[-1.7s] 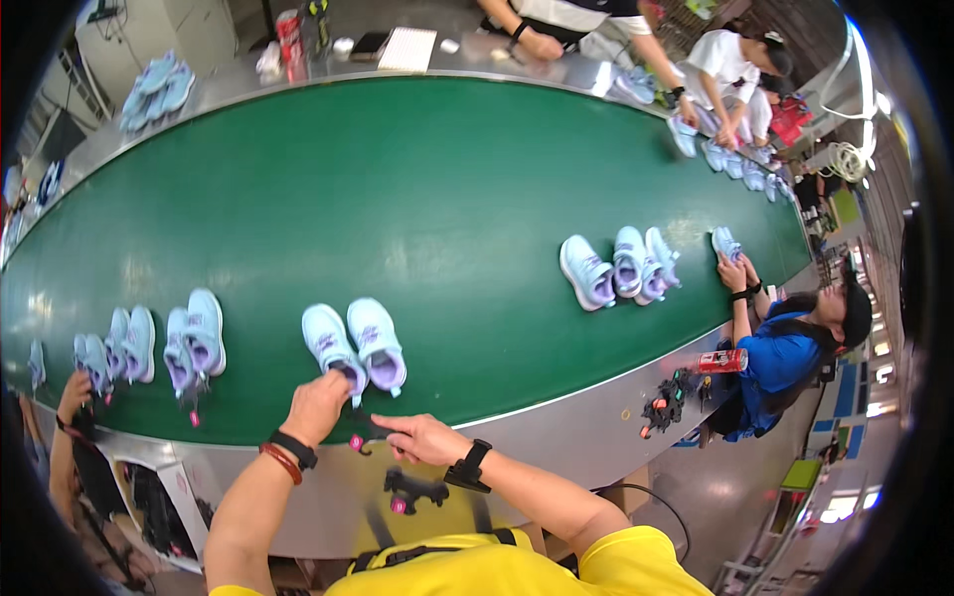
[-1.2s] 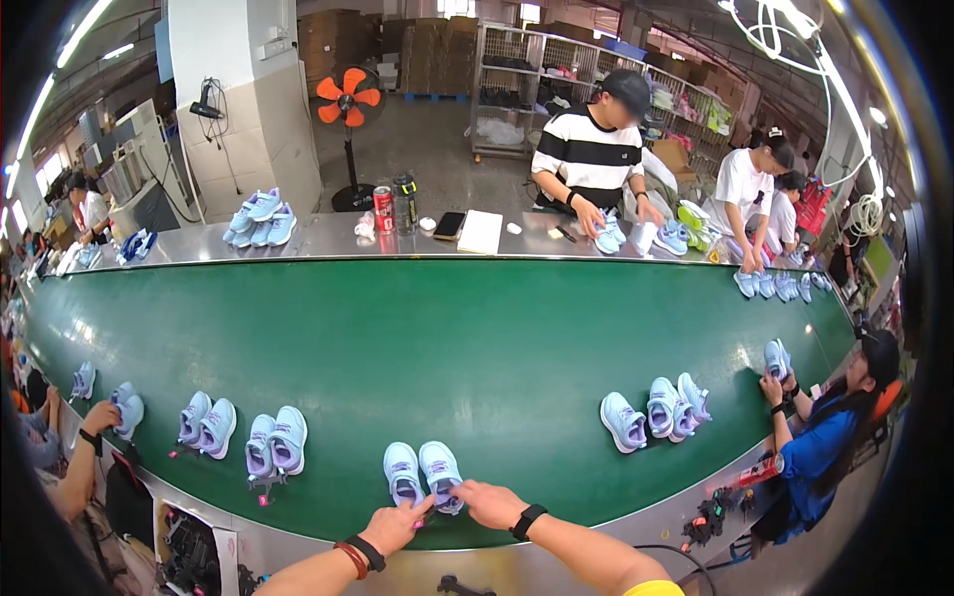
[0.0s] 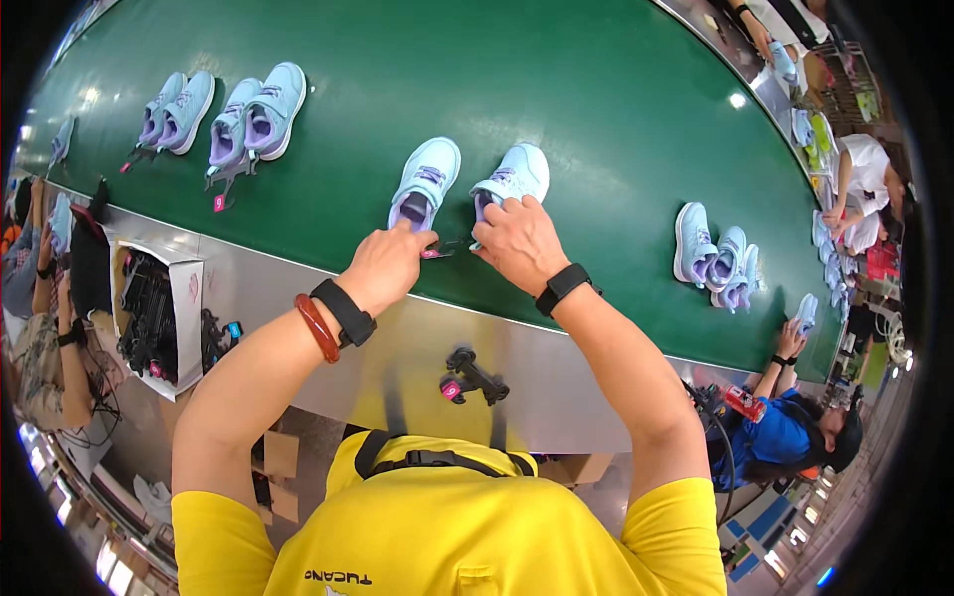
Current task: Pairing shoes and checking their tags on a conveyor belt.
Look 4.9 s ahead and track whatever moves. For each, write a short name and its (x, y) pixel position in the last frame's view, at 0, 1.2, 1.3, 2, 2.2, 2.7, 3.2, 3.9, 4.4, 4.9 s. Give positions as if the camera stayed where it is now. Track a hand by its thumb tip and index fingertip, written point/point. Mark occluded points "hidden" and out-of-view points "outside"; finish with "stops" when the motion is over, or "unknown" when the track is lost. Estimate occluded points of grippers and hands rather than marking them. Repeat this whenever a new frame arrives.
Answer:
light blue sneaker: (425, 182) (356, 153) (355, 152) (280, 130) stops
light blue sneaker: (511, 182) (323, 135) stops
light blue sneaker: (693, 243) (693, 243) (693, 243) (681, 224) (668, 216) (626, 203) (518, 174) (465, 163) (466, 158) (438, 152)
light blue sneaker: (726, 259) (726, 259) (726, 259) (716, 247) (697, 238) (641, 231) (547, 193) (514, 170) stops
light blue sneaker: (736, 283) (736, 283) (736, 283) (724, 271) (721, 266) (678, 254) (612, 214) (575, 189) stops
light blue sneaker: (751, 270) (751, 270) (751, 270) (749, 271) (746, 267) (711, 285) (679, 228) (632, 198) stops
black shoe hanger with pink tag: (446, 247) (266, 213) stops
black shoe hanger with pink tag: hidden hidden hidden hidden hidden hidden hidden (426, 362) (449, 365) (470, 248)
left hand: (408, 250)/(430, 242) (346, 259)/(386, 216) (348, 254)/(388, 212) (674, 280)/(697, 255) (671, 268)/(672, 253) (606, 267)/(614, 253) (524, 249)/(526, 225) (390, 240)/(398, 232) (439, 208)/(454, 199) (438, 217)/(449, 210)
right hand: (479, 250)/(487, 240) (662, 261)/(678, 242) (682, 274)/(701, 260) (690, 292)/(705, 280) (687, 289)/(698, 281) (640, 279)/(653, 275) (597, 261)/(611, 245) (426, 376)/(444, 339) (465, 366)/(471, 359) (478, 262)/(480, 234)

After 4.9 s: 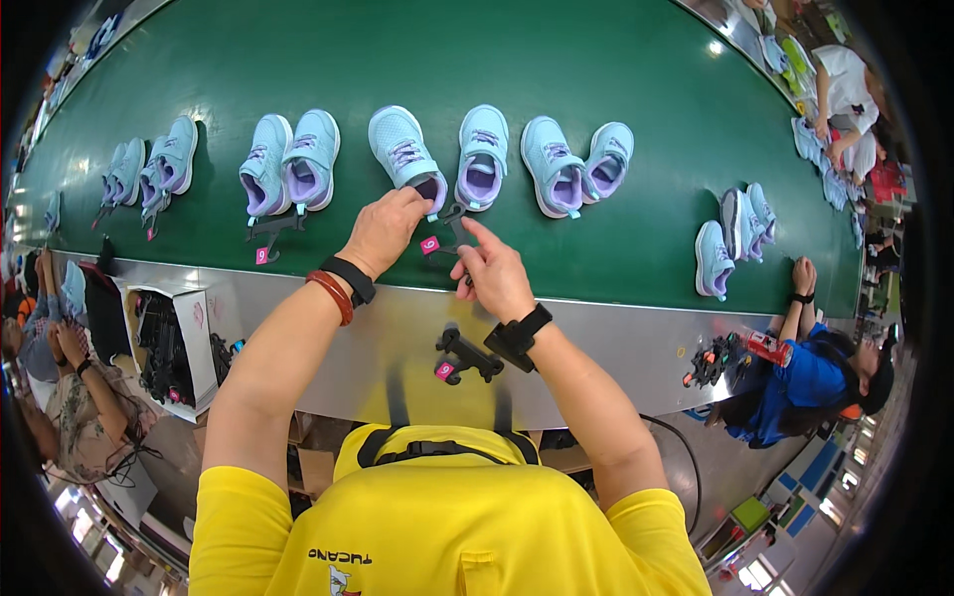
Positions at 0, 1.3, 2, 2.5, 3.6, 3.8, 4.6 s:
light blue sneaker: (405, 156) (403, 165) (402, 166) (400, 163) (316, 164) stops
light blue sneaker: (480, 156) (464, 151) (471, 144) (475, 137) (400, 156) stops
light blue sneaker: (552, 167) (552, 167) (552, 167) (552, 167) (491, 160) (485, 162) (465, 168)
black shoe hanger with pink tag: (452, 238) (418, 218) (417, 216) (429, 219) (392, 234) stops
black shoe hanger with pink tag: hidden hidden hidden hidden (473, 344) (483, 342) (511, 244)
left hand: (419, 216)/(427, 207) (395, 222)/(415, 210) (392, 224)/(416, 210) (402, 227)/(421, 214) (479, 210)/(484, 205) (478, 216)/(481, 213) (477, 219)/(479, 215)
right hand: (461, 250)/(461, 224) (462, 214)/(467, 202) (459, 202)/(464, 200) (467, 193)/(468, 195) (490, 363)/(498, 348) (499, 357)/(507, 340) (530, 256)/(526, 229)

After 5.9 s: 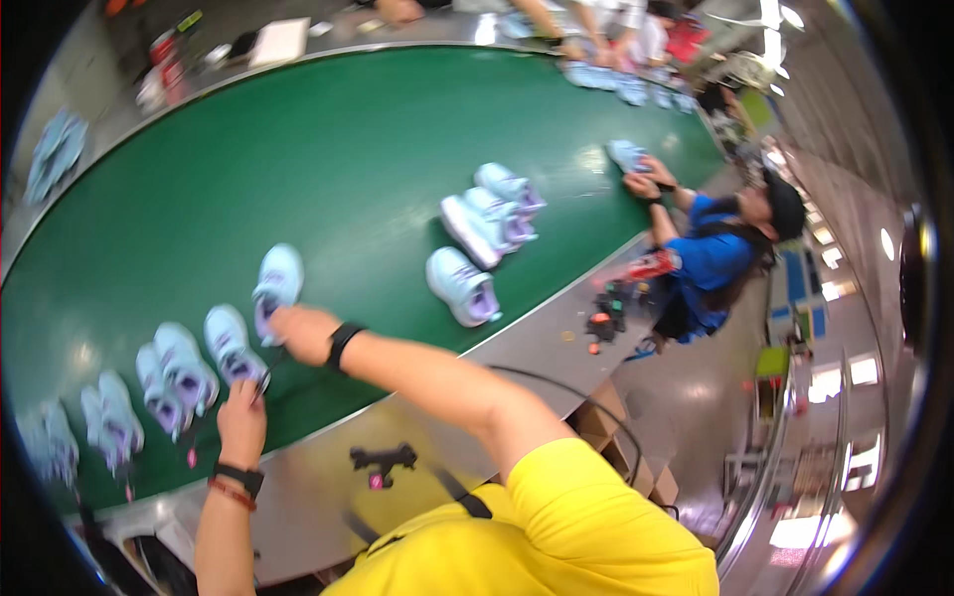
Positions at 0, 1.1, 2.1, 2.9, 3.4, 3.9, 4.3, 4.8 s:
light blue sneaker: (234, 347) (227, 353) (216, 348) (149, 383) stops
light blue sneaker: (277, 291) (265, 303) (162, 377) stops
light blue sneaker: (462, 286) (462, 286) (462, 286) (386, 328) (370, 337) (330, 318) (331, 323) (330, 337)
light blue sneaker: (471, 231) (471, 231) (471, 231) (471, 231) (471, 231) (471, 231) (386, 266) (373, 295)
black shoe hanger with pink tag: (270, 371) (285, 367) (292, 375) (195, 416) stops
black shoe hanger with pink tag: hidden hidden hidden (360, 481) (427, 388) (384, 389) (363, 363) (347, 375)
left hand: (256, 394)/(256, 387) (266, 388)/(271, 378) (279, 397)/(275, 355) (406, 377)/(411, 362) (403, 379)/(397, 374) (360, 370)/(371, 349) (345, 383)/(347, 369) (333, 393)/(343, 380)
right hand: (286, 335)/(279, 330) (302, 352)/(305, 339) (328, 356)/(300, 344) (372, 481)/(369, 466) (438, 393)/(436, 397) (387, 383)/(396, 389) (419, 303)/(417, 280) (400, 336)/(389, 325)

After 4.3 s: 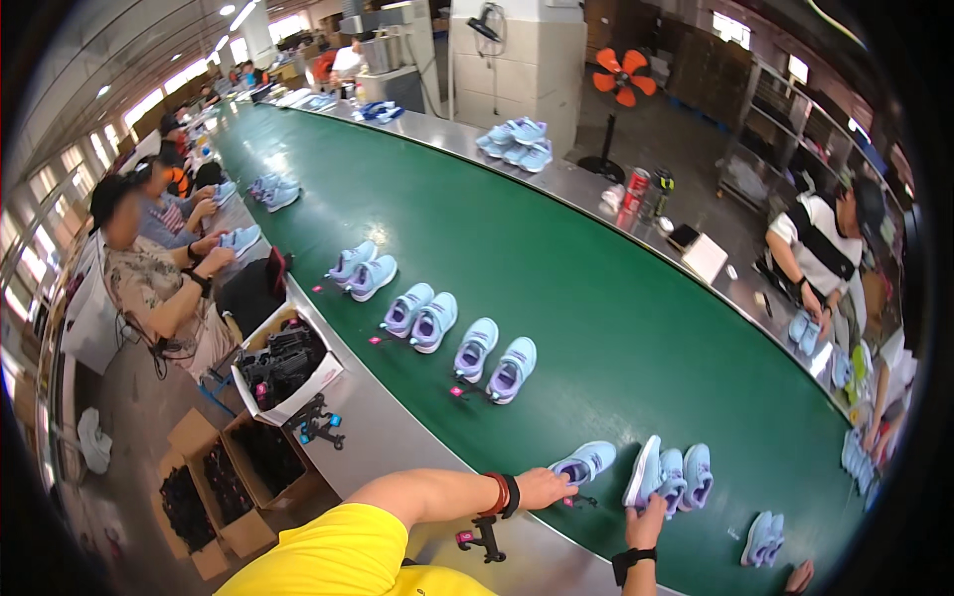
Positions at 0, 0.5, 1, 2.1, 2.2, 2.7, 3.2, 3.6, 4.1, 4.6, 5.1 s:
light blue sneaker: (584, 463) (577, 468) (556, 451) (510, 394) stops
light blue sneaker: (644, 472) (619, 475) (613, 474) (539, 416) stops
light blue sneaker: (671, 480) (671, 480) (671, 480) (671, 480) (671, 480) (650, 466) (634, 461) (640, 467) (604, 454) (585, 452) (580, 447)
light blue sneaker: (696, 475) (696, 475) (696, 475) (696, 475) (696, 475) (696, 475) (696, 475) (696, 475) (658, 445) (640, 446) (609, 458)
black shoe hanger with pink tag: (580, 499) (567, 493) (553, 487) hidden hidden hidden (491, 441) stops
black shoe hanger with pink tag: hidden hidden hidden hidden hidden hidden (603, 509) (575, 517) (591, 508) (587, 486) (592, 481)
left hand: (556, 495)/(566, 492) (547, 491)/(559, 493) (533, 478)/(543, 481) (549, 458)/(572, 461) (585, 480)/(604, 484) (614, 481)/(628, 471) (598, 490)/(607, 487) (596, 489)/(603, 489) (571, 502)/(581, 498) (569, 482)/(575, 481) (573, 478)/(574, 480)
right hand: (636, 509)/(652, 496) (608, 512)/(612, 501) (574, 501)/(586, 498) (464, 537)/(485, 514) (480, 530)/(497, 511) (518, 547)/(522, 537) (609, 513)/(601, 521) (580, 518)/(579, 532) (640, 488)/(652, 475) (641, 489)/(649, 471) (605, 497)/(615, 490)

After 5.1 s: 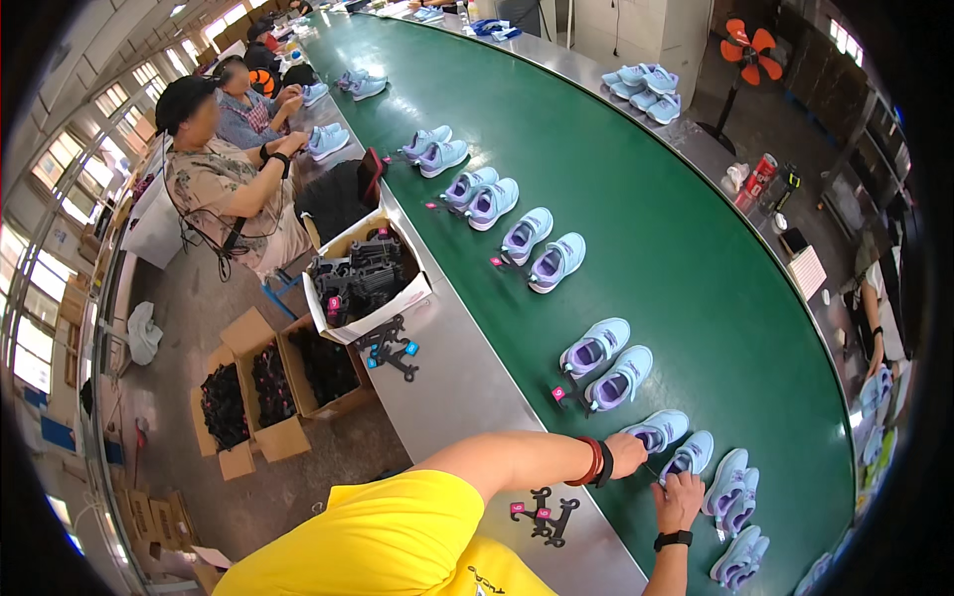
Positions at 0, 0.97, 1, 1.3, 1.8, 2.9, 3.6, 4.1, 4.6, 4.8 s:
light blue sneaker: (656, 432) (639, 414) (640, 414) (621, 408) (628, 384) (606, 358) stops
light blue sneaker: (687, 457) (687, 447) (687, 447) (671, 438) (658, 403) (635, 382) stops
light blue sneaker: (724, 483) (724, 483) (724, 483) (724, 483) (724, 483) (724, 483) (724, 483) (677, 408) stops
black shoe hanger with pink tag: (651, 469) (634, 457) (635, 458) (625, 453) (636, 437) (594, 411) stops
black shoe hanger with pink tag: hidden hidden hidden hidden hidden (561, 507) (553, 506) (582, 511) (657, 480) (657, 481)
left hand: (635, 461)/(634, 462) (611, 444)/(614, 448) (611, 444)/(614, 448) (608, 451)/(613, 451) (633, 441)/(642, 439) outside (623, 467)/(624, 464) (669, 453)/(687, 449) (667, 456)/(672, 453) (667, 457)/(672, 454)
right hand: (657, 490)/(669, 486) (648, 476)/(657, 474) (647, 477)/(656, 475) (642, 470)/(649, 467) (668, 447)/(671, 422) (547, 527)/(566, 499) (550, 529)/(570, 511) (579, 520)/(585, 515) (651, 486)/(646, 491) (649, 487)/(646, 492)

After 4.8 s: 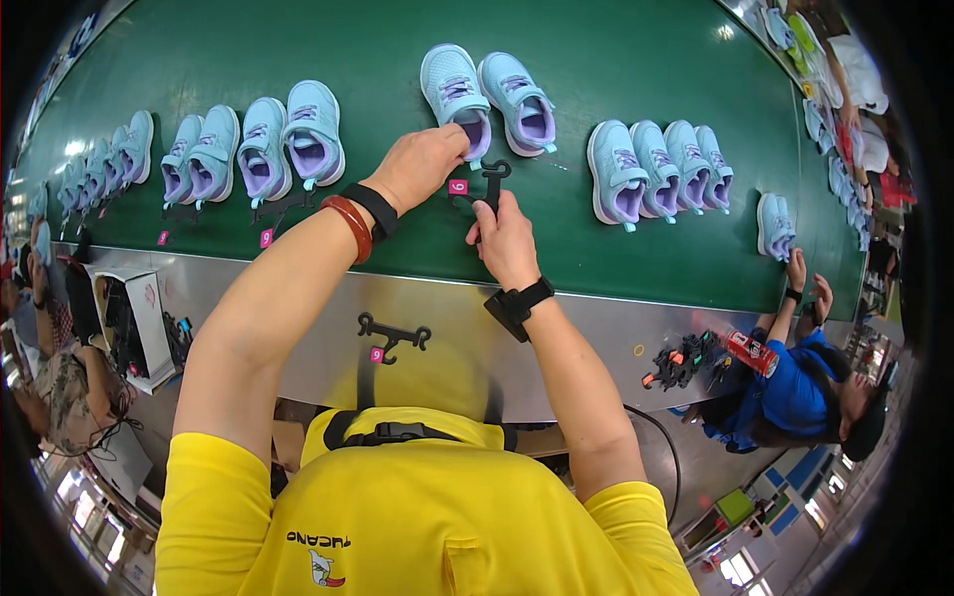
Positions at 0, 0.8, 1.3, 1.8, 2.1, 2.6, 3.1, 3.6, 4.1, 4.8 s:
light blue sneaker: (455, 100) (442, 117) (425, 136) (424, 138) (420, 143) (381, 112) (352, 118) stops
light blue sneaker: (517, 103) (517, 99) (501, 141) (519, 139) (522, 140) (431, 124) (402, 129) stops
light blue sneaker: (617, 173) (617, 173) (617, 173) (617, 173) (617, 173) (617, 173) (617, 173) (606, 180) (584, 168) (578, 172)
black shoe hanger with pink tag: (484, 189) (455, 181) (449, 188) (449, 195) (445, 194) (408, 204) (368, 201) stops
black shoe hanger with pink tag: (392, 337) (392, 337) (392, 337) (392, 337) (392, 337) (392, 337) (449, 328) (586, 244) (574, 245) (547, 258)
left hand: (460, 158)/(462, 150) (415, 187)/(437, 172) (414, 193)/(424, 190) (413, 197)/(421, 196) (404, 202)/(414, 200) (361, 209)/(409, 177) (530, 224)/(557, 215) (562, 214)/(568, 204) (555, 213)/(555, 208) (540, 212)/(545, 206)
right hand: (477, 204)/(484, 211) (542, 145)/(533, 128) (488, 202)/(495, 188) (479, 196)/(490, 189) (479, 197)/(493, 192) (466, 200)/(457, 180) (468, 334)/(474, 317) (591, 255)/(587, 243) (578, 261)/(573, 242) (555, 263)/(544, 255)

